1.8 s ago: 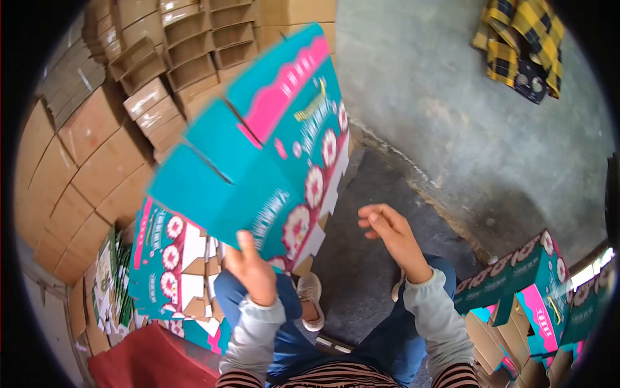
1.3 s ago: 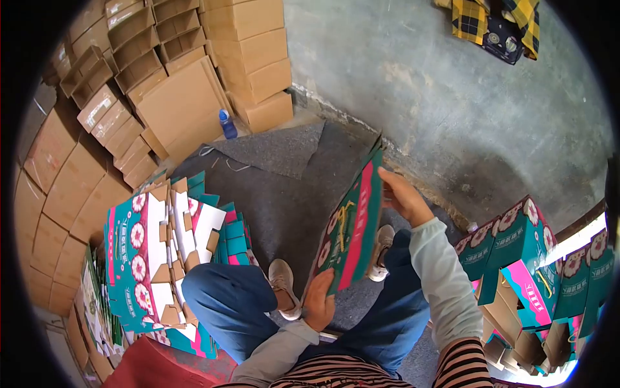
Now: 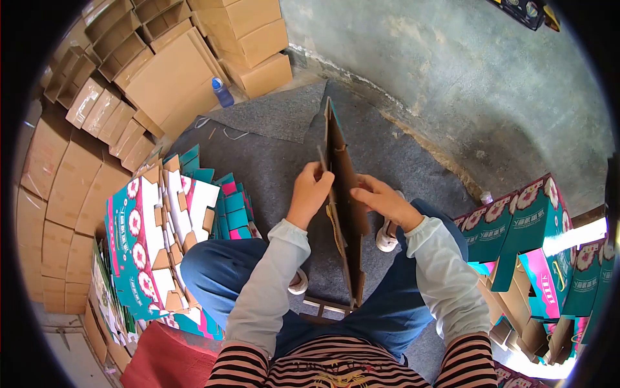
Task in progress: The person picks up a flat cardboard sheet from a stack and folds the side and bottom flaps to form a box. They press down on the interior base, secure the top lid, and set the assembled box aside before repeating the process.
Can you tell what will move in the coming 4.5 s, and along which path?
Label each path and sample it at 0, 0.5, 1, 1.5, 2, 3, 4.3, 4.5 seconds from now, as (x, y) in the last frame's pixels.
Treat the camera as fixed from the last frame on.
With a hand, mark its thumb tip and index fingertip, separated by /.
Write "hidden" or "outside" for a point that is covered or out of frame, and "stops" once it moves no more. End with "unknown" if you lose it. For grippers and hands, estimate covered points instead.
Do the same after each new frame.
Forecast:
teal and pink cardboard box: (344, 209) (323, 198) (328, 186) (357, 165) (310, 161) (356, 196) (365, 191) (363, 206)
left hand: (330, 172)/(323, 166) (268, 185)/(269, 171) (276, 157)/(253, 151) (274, 181)/(275, 183) (232, 150)/(241, 144) (357, 198)/(342, 197) (331, 182)/(329, 176) (350, 173)/(348, 161)
right hand: (354, 190)/(355, 177) (388, 190)/(385, 184) (381, 175)/(381, 169) (447, 153)/(438, 148) (433, 164)/(429, 161) (368, 172)/(364, 178) (412, 158)/(424, 152) (392, 151)/(400, 136)

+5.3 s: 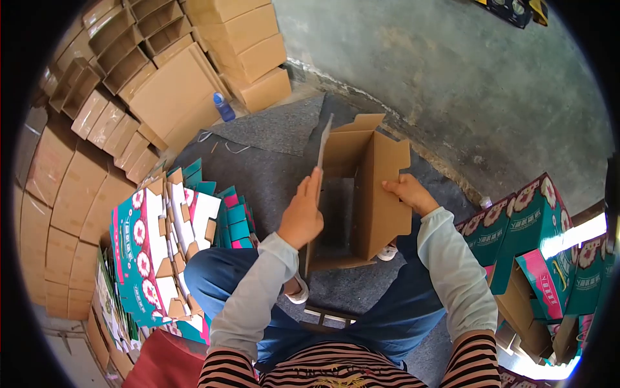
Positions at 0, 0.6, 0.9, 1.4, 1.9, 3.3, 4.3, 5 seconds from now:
teal and pink cardboard box: (356, 194) (362, 193) (359, 190) (365, 189) (362, 193) (333, 196) stops
left hand: (316, 211)/(316, 171) (343, 200)/(345, 168) (343, 200)/(344, 168) (350, 218)/(338, 197) (353, 233)/(343, 209) (308, 225)/(303, 212) (326, 230)/(312, 207) (266, 204)/(264, 204)
right hand: (382, 184)/(380, 190) (365, 199)/(379, 195) (358, 265)/(365, 258) (360, 224)/(368, 206) (374, 144)/(379, 149) (394, 168)/(392, 183) (365, 210)/(353, 183) (378, 157)/(379, 161)

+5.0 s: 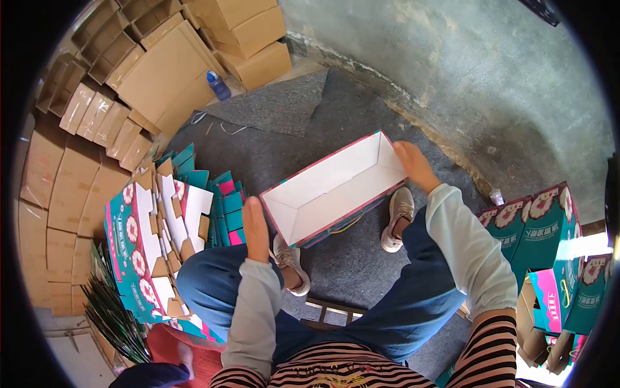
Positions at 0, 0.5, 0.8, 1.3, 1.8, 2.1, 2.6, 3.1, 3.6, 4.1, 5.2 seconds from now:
teal and pink cardboard box: (334, 191) (341, 194) (330, 151) (346, 196) (343, 198) (345, 192) (345, 195) (337, 199) (337, 199) (332, 199) (343, 199)
left hand: (262, 202)/(261, 199) (263, 197)/(283, 189) (242, 195)/(258, 180) (275, 209)/(282, 205) (306, 210)/(301, 205) (298, 196)/(298, 204) (295, 211)/(292, 216) (276, 209)/(278, 199) (291, 215)/(285, 205) (308, 222)/(306, 199) (308, 224)/(306, 195)
right hand: (392, 147)/(392, 150) (416, 140)/(401, 145) (430, 137)/(413, 145) (399, 172)/(396, 169) (390, 182)/(398, 179) (391, 176)/(400, 172) (393, 173)/(388, 154) (371, 194)/(375, 163) (379, 199)/(372, 164) (375, 195)/(370, 169) (387, 206)/(398, 194)

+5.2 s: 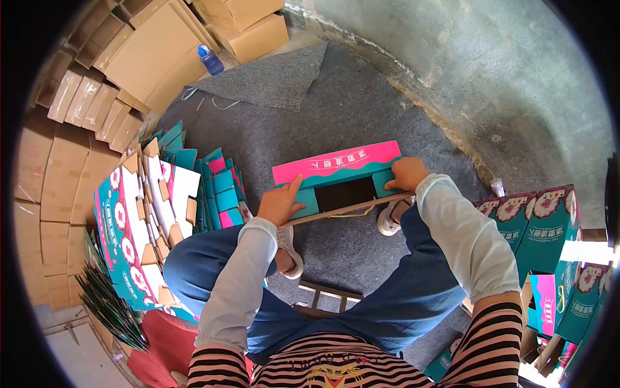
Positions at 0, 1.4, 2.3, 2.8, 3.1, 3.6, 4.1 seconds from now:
teal and pink cardboard box: (341, 182) (552, 168) (585, 259) stops
teal and pink cardboard box: (128, 238) (128, 238) (128, 238) (128, 238) (130, 245) (130, 243) (112, 229)
left hand: (302, 207)/(300, 175) (498, 198)/(488, 115) (558, 283)/(584, 246) (167, 236)/(142, 220) (160, 260)/(140, 256) (153, 234)/(141, 233) (106, 246)/(104, 245)
right hand: (387, 190)/(399, 177) (593, 255)/(597, 253) unknown

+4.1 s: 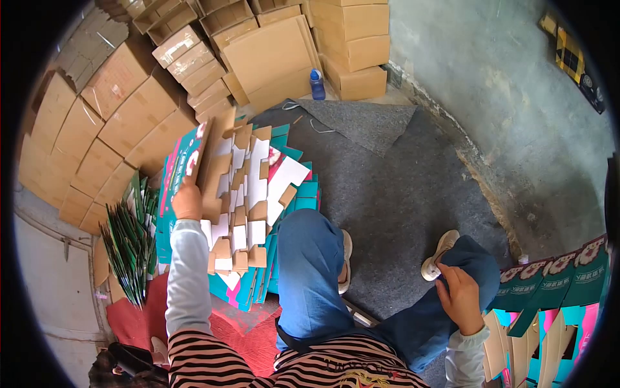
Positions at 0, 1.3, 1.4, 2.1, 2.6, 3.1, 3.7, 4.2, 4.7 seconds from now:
teal and pink cardboard box: (189, 179) (418, 201) (428, 201) (450, 197) (434, 192) stops
left hand: (190, 185)/(187, 183) (399, 194)/(391, 165) (397, 199)/(397, 165) (425, 204)/(424, 169) (412, 205)/(419, 171) (415, 210)/(423, 176) (419, 209)/(422, 182) (422, 238)/(419, 212) (432, 254)/(430, 236)
right hand: (441, 283)/(443, 267) (445, 209)/(447, 215) (455, 208)/(457, 214) (468, 198)/(474, 199) (458, 186)/(467, 184) (447, 152)/(447, 138) (431, 260)/(436, 254) (432, 207)/(437, 196) (447, 155)/(447, 153)

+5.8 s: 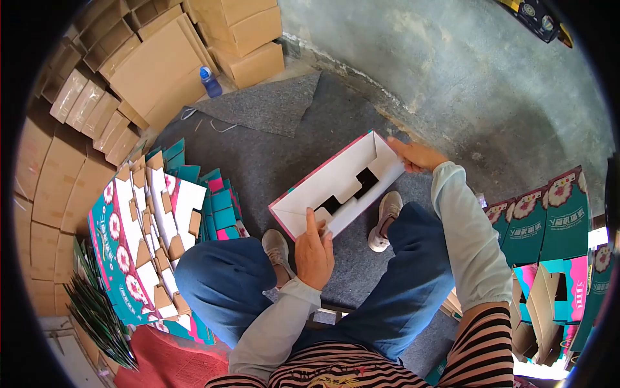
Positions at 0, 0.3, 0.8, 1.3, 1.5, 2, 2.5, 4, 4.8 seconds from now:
teal and pink cardboard box: (337, 187) (336, 185) (343, 185) (343, 187) (340, 190) (346, 191) (340, 197) (327, 203) (322, 201)
left hand: (329, 235)/(309, 210) (333, 231)/(321, 207) (340, 236)/(330, 212) (338, 240)/(325, 214) (280, 213)/(263, 205) (277, 208)/(291, 205) (254, 203)/(267, 195) (280, 203)/(278, 201) (275, 211)/(273, 201)
right hand: (390, 148)/(397, 166) (377, 187)/(371, 156) (377, 208)/(363, 178) (380, 190)/(381, 167) (392, 151)/(395, 149) (408, 122)/(390, 141) (413, 146)/(394, 159) (369, 193)/(363, 171) (354, 202)/(350, 171)

